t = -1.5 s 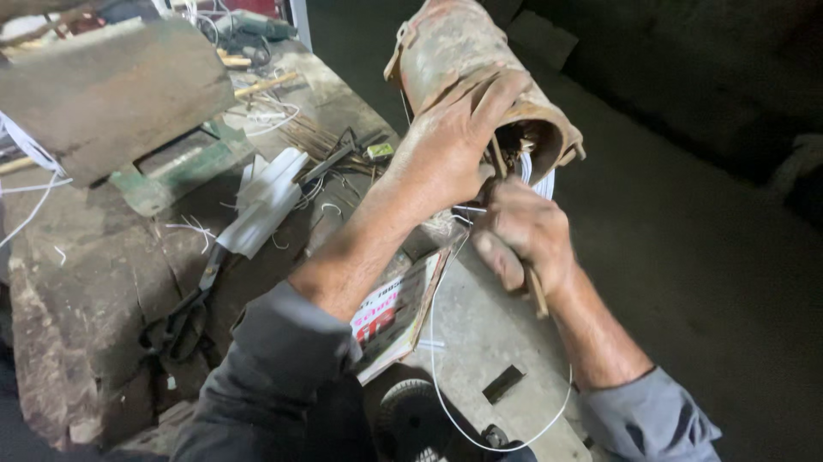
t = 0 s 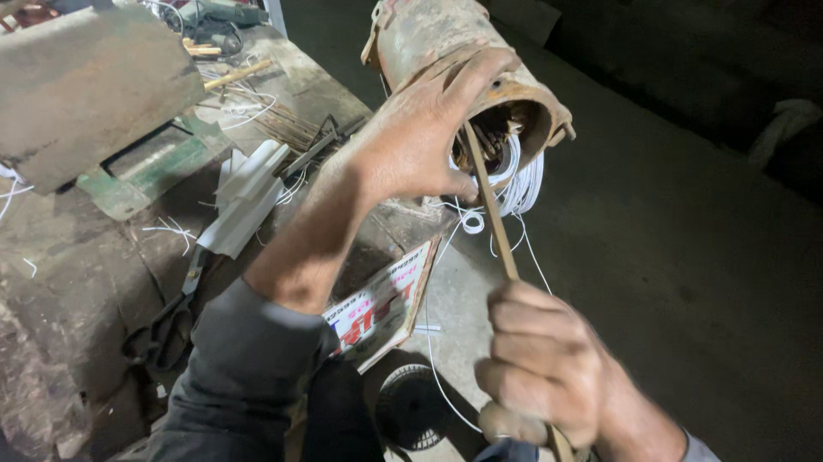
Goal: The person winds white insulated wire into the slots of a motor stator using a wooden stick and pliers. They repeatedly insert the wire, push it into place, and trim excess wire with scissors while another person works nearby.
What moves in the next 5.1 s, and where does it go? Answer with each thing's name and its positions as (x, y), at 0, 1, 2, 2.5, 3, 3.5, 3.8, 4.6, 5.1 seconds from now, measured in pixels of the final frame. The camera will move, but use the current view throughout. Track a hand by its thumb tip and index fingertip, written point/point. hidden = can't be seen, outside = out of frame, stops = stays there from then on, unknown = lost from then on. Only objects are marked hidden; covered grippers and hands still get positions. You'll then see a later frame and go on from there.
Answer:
rusty motor stator housing: (465, 83) (468, 94) (466, 83) (460, 93) (464, 108) (456, 104) stops
long wooden stick: (511, 269) (555, 285) (548, 290) (523, 312) (592, 342) (598, 316) (655, 329) (503, 398) (396, 414)
white insulated wire coil: (504, 173) (504, 173) (504, 173) (504, 173) (504, 173) (504, 173) (504, 173) (504, 173) (447, 174)
left hand: (476, 187)/(506, 48) (457, 136)/(512, 61) (462, 137)/(508, 65) (455, 140)/(503, 67) (439, 140)/(475, 77) (425, 148)/(451, 66) (389, 137)/(358, 69) (429, 226)/(425, 213) (449, 314)/(435, 294)
right hand: (483, 391)/(496, 382) (575, 427)/(542, 399) (538, 414)/(536, 406) (499, 412)/(523, 414) outside outside/(704, 452) (754, 398)/(728, 387) (517, 355)/(513, 365) (411, 434)/(409, 417)

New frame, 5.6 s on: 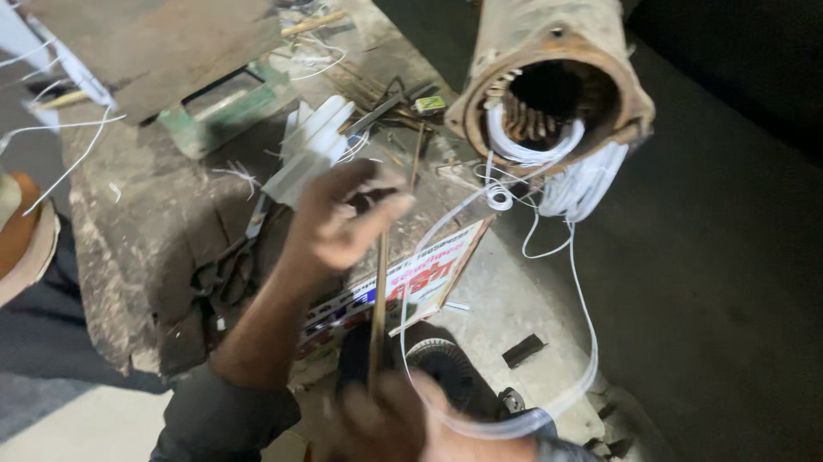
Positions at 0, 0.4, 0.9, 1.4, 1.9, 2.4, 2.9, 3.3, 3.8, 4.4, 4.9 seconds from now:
long wooden stick: (378, 321) (357, 263) (338, 212) stops
left hand: (405, 201)/(395, 185) (452, 202)/(436, 182) (487, 181)/(515, 149) (511, 160)/(512, 149) (504, 169)/(508, 157) (519, 184)/(511, 155) (504, 164)/(439, 112) (508, 155)/(467, 107) (503, 159)/(462, 114) (502, 155)/(457, 116) (497, 153)/(451, 103)
right hand: (357, 435)/(342, 402) (339, 269)/(331, 235) (436, 461)/(410, 429) (550, 182)/(553, 149) (551, 174)/(549, 157) (555, 190)/(605, 170) (548, 159)/(604, 116) (540, 158)/(599, 109) (536, 166)/(588, 136) (574, 138)/(602, 121) (544, 148)/(592, 111)

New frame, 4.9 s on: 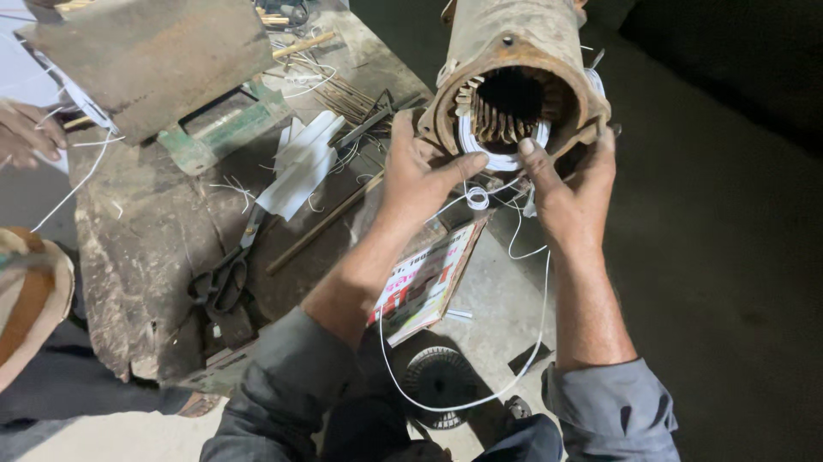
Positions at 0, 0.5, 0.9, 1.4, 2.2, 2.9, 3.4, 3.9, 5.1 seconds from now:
rusty motor stator housing: (514, 77) (505, 93) stops
short reddish-brown wooden wedge: hidden (339, 202) (339, 202) (339, 202) (339, 202) (339, 202) (350, 193) (361, 184) (446, 215)
black-handled scissors: (228, 269) (228, 269) (222, 261) (235, 241) (221, 253) stops
thin tan bamboo strip: hidden hidden (299, 206) (299, 206) (318, 200) hidden hidden hidden (291, 224)
left hand: (482, 152)/(437, 107) (374, 300)/(354, 285) (278, 258)/(269, 247) (283, 239)/(271, 239) (311, 215)/(311, 208) (348, 220)/(337, 213) (357, 221)/(348, 210) (354, 210)/(358, 192) (437, 211)/(440, 193)
right hand: (526, 144)/(570, 108) (592, 273)/(624, 261) (488, 413)/(500, 411) (459, 455)/(476, 444) (508, 447)/(501, 407) (478, 407)/(475, 378) (472, 396)/(473, 367) (517, 337)/(517, 310) (465, 250)/(482, 254)

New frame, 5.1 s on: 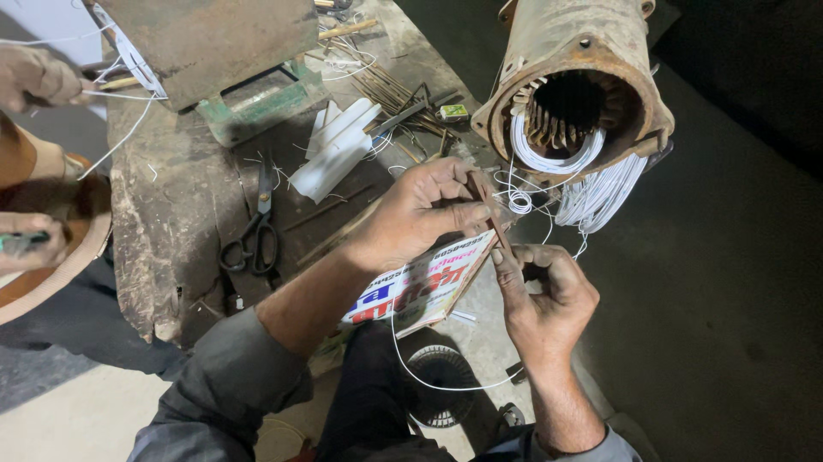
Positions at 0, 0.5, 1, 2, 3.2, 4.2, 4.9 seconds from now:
short reddish-brown wooden wedge: (492, 218) (502, 233) (500, 238) (488, 213) (563, 193) (554, 274) (668, 270)
left hand: (483, 213)/(486, 195) (482, 204)/(487, 188) (477, 213)/(483, 198) (463, 247)/(467, 229) (513, 277)/(516, 269) (533, 289)/(534, 277) (486, 350)/(503, 342)
right hand: (502, 255)/(520, 262) (510, 265)/(528, 270) (502, 272)/(527, 287) (504, 260)/(526, 277) (553, 242)/(569, 258) (565, 265)/(560, 260) (716, 259)/(690, 255)

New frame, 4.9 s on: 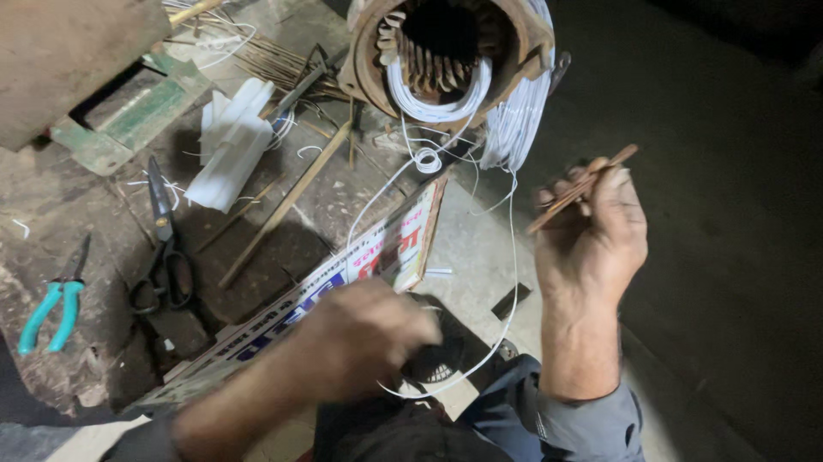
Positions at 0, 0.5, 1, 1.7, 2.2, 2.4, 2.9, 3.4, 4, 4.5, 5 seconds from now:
short reddish-brown wooden wedge: (581, 189) (541, 217) (496, 219) (491, 199) (165, 154) (107, 180) (106, 184) (106, 188) (138, 200) (161, 210) (183, 239)
black-handled scissors: (165, 254) (165, 254) (165, 254) (165, 254) (165, 254) (165, 254) (124, 265) (187, 291) (304, 325) (297, 289) (293, 280)
left hand: (420, 320)/(433, 309) (484, 280)/(482, 233) (484, 252)/(481, 232) (463, 234)/(464, 230) (165, 186)/(161, 180) (125, 201)/(114, 201) (112, 219)/(108, 208) (121, 201)/(129, 184) (126, 204)/(124, 186) (172, 228)/(160, 210) (199, 245)/(175, 231)
right hand: (627, 164)/(602, 165) (578, 204)/(555, 204) (511, 225)/(503, 217) (468, 251)/(459, 229) (401, 384)/(404, 373) (360, 364)/(357, 355) (146, 329)/(133, 306) (211, 348)/(213, 329) (324, 375)/(335, 347) (316, 344)/(336, 301) (331, 327)/(339, 295)

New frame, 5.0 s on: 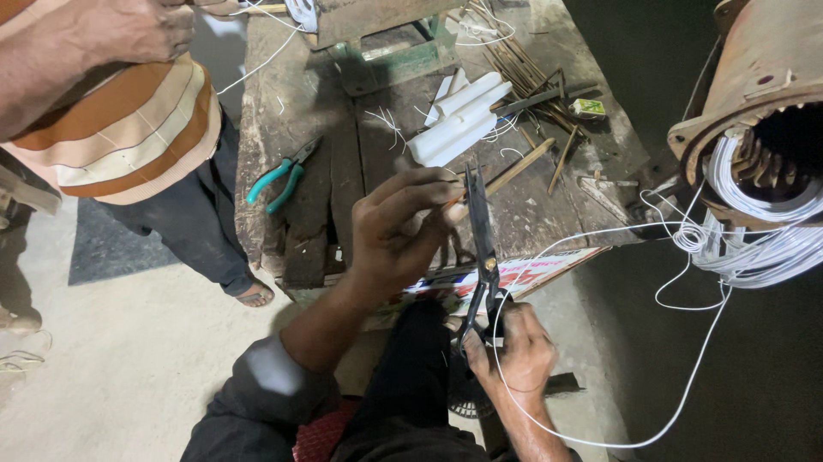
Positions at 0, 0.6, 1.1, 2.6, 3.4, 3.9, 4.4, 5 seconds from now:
rusty motor stator housing: (756, 122) (756, 122) (756, 122) (799, 107) (794, 113) (801, 106) (799, 113) (814, 112)
short reddish-brown wooden wedge: (450, 200) (412, 165) (447, 176) (757, 193) (737, 161) (734, 160) (745, 184) (759, 178)
black-handled scissors: (486, 276) (473, 227) (472, 218) (500, 212) stops
left hand: (456, 211)/(451, 191) (396, 166)/(398, 155) (434, 173)/(422, 129) (713, 178)/(744, 60) (685, 177)/(727, 70) (691, 145)/(749, 72) (682, 169)/(704, 144) (704, 176)/(759, 115)
right hand: (469, 328)/(494, 306) (476, 274)/(494, 253) (467, 223)/(489, 189) (756, 250)/(773, 252) (678, 213)/(713, 217) (691, 209)/(719, 205) (713, 212)/(759, 222) (748, 204)/(780, 201)

